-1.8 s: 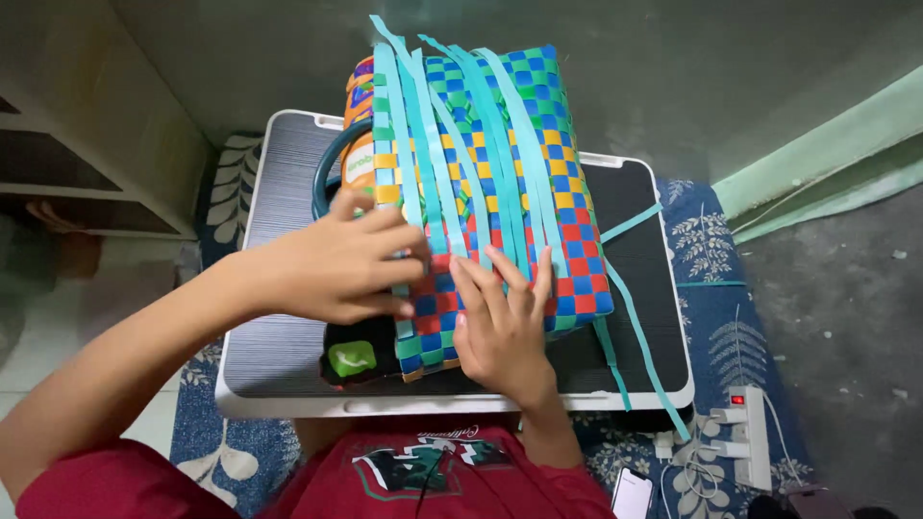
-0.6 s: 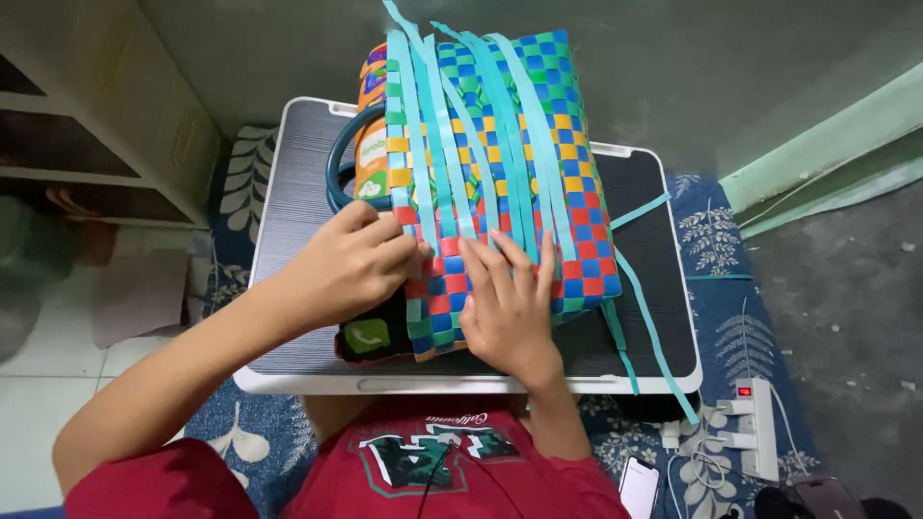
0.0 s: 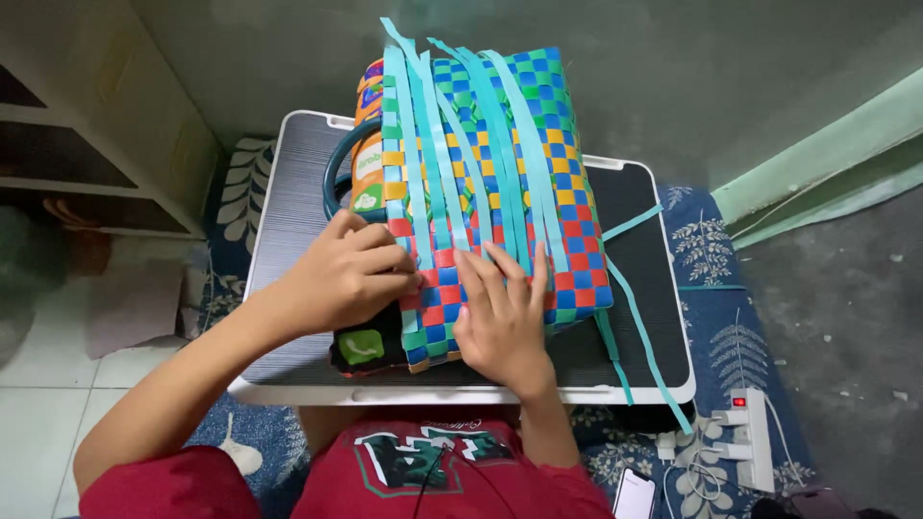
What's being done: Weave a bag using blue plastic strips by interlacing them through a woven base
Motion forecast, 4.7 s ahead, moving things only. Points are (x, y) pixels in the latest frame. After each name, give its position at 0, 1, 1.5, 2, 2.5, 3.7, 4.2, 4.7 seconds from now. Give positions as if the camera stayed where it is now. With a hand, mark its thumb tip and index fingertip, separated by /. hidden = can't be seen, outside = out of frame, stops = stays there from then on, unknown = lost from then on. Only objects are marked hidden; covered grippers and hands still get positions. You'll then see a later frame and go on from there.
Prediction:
light blue plastic strip: (397, 187) (395, 197) (396, 201) (397, 234) (397, 234) (407, 217) stops
left hand: (422, 281)/(400, 287) (431, 318)/(418, 324) (429, 364)/(423, 358) (437, 432)/(447, 403) (409, 406)/(420, 388) (396, 392)/(432, 381) unknown
right hand: (466, 306)/(453, 252) (466, 311)/(450, 256) (465, 311)/(446, 256) (467, 300)/(457, 247) (468, 296)/(466, 253) outside/(580, 442) (592, 459)/(583, 496) (678, 389)/(637, 371)

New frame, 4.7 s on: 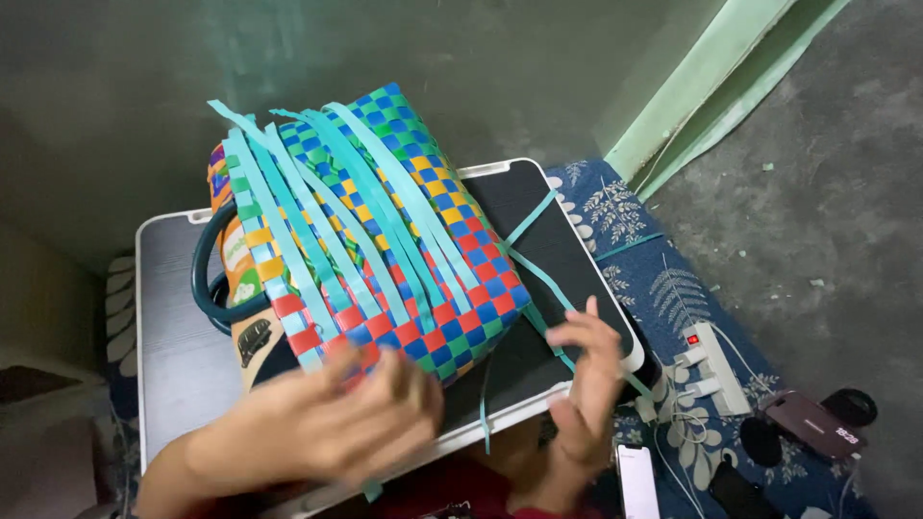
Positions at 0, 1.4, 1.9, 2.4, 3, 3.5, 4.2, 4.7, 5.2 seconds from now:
teal plastic strip: (534, 316) (543, 281) (588, 227) (555, 279) (554, 255) (580, 219) (447, 250) (465, 357) (531, 395)
left hand: (408, 409)/(419, 389) (364, 362)/(393, 326) (378, 301)/(370, 306) (381, 297)/(368, 308) (391, 312)/(368, 313) (384, 311)/(372, 314) (405, 243)/(412, 257) (371, 212)/(379, 213) (403, 259)/(412, 258)
right hand: (606, 356)/(565, 352) (587, 328)/(583, 327) (629, 364)/(629, 359) (599, 369)/(599, 360) (608, 369)/(620, 354) (599, 366)/(616, 355) (554, 401)/(566, 388) (603, 438)/(613, 433) (562, 437)/(580, 427)

